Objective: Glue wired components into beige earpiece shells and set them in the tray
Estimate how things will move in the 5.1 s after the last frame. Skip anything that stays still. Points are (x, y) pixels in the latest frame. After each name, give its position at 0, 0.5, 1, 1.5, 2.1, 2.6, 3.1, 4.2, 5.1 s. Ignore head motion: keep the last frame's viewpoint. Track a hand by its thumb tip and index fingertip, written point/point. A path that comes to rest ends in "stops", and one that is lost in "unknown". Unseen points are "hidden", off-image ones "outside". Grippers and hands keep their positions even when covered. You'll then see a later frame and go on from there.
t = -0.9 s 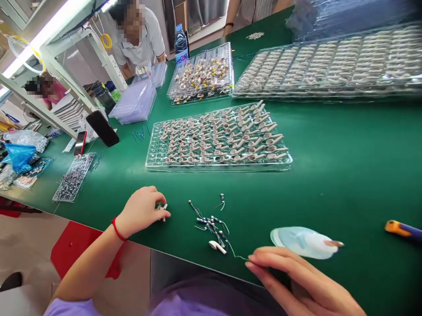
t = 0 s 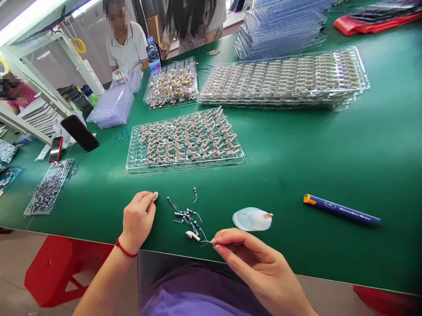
beige earpiece shell: hidden hidden (189, 250) (192, 250) (195, 254) (194, 254) (194, 255) (206, 261) (207, 275)
small wired component: (211, 242) (208, 254) (209, 255) (215, 254) (213, 257) (212, 259) (212, 260) (212, 261) (218, 268)
left hand: (151, 199)/(159, 196) (209, 264)/(206, 253) (192, 253)/(189, 252) (196, 251)/(192, 244) (199, 256)/(195, 250) (199, 254)/(195, 250) (199, 256)/(195, 251) (210, 263)/(209, 264) (211, 265)/(212, 277)
right hand: (220, 249)/(218, 246) (215, 260)/(215, 262) (223, 260)/(220, 266) (234, 259)/(225, 265) (231, 261)/(220, 264) (233, 265)/(221, 270) (235, 267)/(222, 271) (228, 264)/(218, 271) (221, 266)/(224, 273)

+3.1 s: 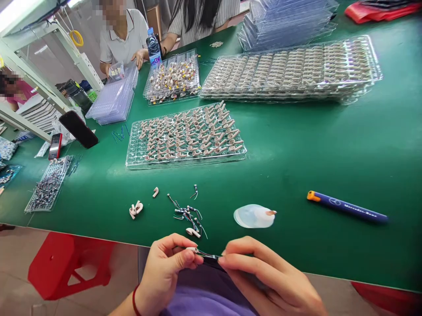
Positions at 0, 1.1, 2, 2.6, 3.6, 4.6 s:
beige earpiece shell: (194, 251) (205, 258) (207, 271) (206, 274) (208, 259) (205, 263)
small wired component: (212, 256) (212, 258) (217, 265) (216, 267) (214, 260) (212, 266)
left hand: (199, 252)/(194, 247) (209, 260)/(209, 261) (211, 261)/(212, 273) (211, 265)/(211, 275) (216, 266)/(210, 266) (209, 267)/(207, 266)
right hand: (235, 263)/(222, 268) (228, 260)/(217, 268) (220, 263)/(224, 269) (216, 266)/(216, 271) (220, 260)/(219, 265) (217, 266)/(219, 275)

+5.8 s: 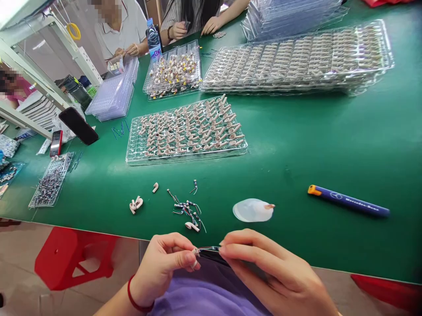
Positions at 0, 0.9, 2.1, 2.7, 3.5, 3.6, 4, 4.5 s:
beige earpiece shell: (196, 254) (196, 253) (200, 263) (209, 261) (191, 240) (188, 235) stops
small wired component: (214, 248) (213, 251) (206, 253) (211, 261) hidden hidden hidden hidden
translucent glue bottle: (253, 210) (253, 210) (253, 210) (253, 210) (253, 210) (253, 210) (235, 242) (236, 262)
left hand: (199, 257)/(194, 254) (200, 259)/(195, 255) (206, 252)/(201, 260) (215, 266)/(207, 267) (189, 247)/(195, 242) (183, 242)/(193, 237) (183, 236)/(188, 236) (184, 238)/(189, 236)
right hand: (236, 254)/(223, 258) (236, 257)/(221, 262) (213, 252)/(206, 254) (217, 260)/(208, 264) (260, 240)/(287, 230) unknown

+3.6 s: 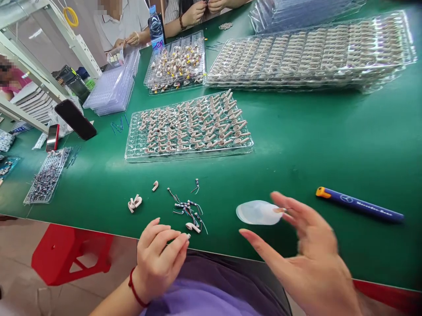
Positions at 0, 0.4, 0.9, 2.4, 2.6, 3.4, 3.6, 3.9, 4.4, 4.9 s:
beige earpiece shell: (188, 236) (186, 233) (187, 234) (188, 234) (187, 234) (187, 233) (187, 234) (188, 234) (188, 234) (188, 245)
translucent glue bottle: (260, 212) (240, 246) (241, 268) (241, 268) (243, 269) (246, 271) (245, 270) (244, 270) (245, 271) (257, 238)

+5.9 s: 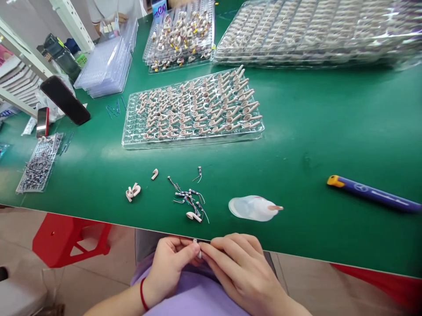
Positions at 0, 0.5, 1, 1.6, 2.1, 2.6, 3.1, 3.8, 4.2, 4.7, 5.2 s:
beige earpiece shell: (197, 248) (198, 248) (198, 248) (140, 161) (136, 117) hidden hidden hidden hidden hidden hidden
beige earpiece shell: (155, 174) (155, 174) (155, 174) (155, 174) (155, 174) (155, 174) (151, 175) hidden hidden (179, 228) (190, 235)
small wired component: hidden hidden hidden hidden hidden hidden (191, 196) (198, 233) (202, 239) (211, 241) (211, 244)
left hand: (203, 246)/(202, 253) (204, 244)/(203, 253) (202, 248)/(202, 253) (142, 161)/(141, 161) (136, 118)/(140, 118) (157, 166)/(158, 165) (155, 179)/(159, 181) (202, 241)/(198, 228) (200, 243)/(200, 239) (180, 233)/(176, 218) (194, 235)/(192, 229)
right hand: (210, 251)/(201, 249) (211, 250)/(200, 249) (212, 250)/(201, 250) (224, 220)/(216, 215) (217, 220)/(207, 217) (214, 206)/(198, 196) (198, 194)/(188, 197) (203, 235)/(201, 232) (207, 243)/(207, 243) (220, 245)/(220, 246) (223, 251)/(220, 250)

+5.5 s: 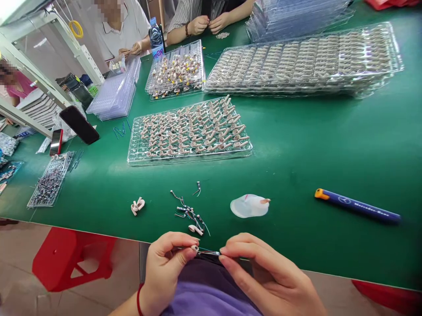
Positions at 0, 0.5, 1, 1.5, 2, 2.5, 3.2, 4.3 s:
beige earpiece shell: (194, 249) (196, 251) (198, 253) (201, 255) (205, 261) (206, 261) (209, 265) (211, 268)
small wired component: (214, 253) (214, 255) (215, 255) (215, 257) (213, 260) (211, 260) (216, 264) (215, 267)
left hand: (197, 250)/(197, 246) (196, 253)/(198, 249) (197, 255)/(201, 251) (199, 259)/(203, 252) (207, 265)/(206, 263) (209, 259)/(206, 265) (212, 265)/(206, 269) (217, 270)/(211, 271)
right hand: (224, 257)/(222, 259) (222, 256)/(224, 265) (224, 257)/(226, 266) (228, 263)/(223, 264) (225, 259)/(217, 261) (218, 261)/(211, 268) (219, 265)/(215, 268) (218, 268)/(206, 263)

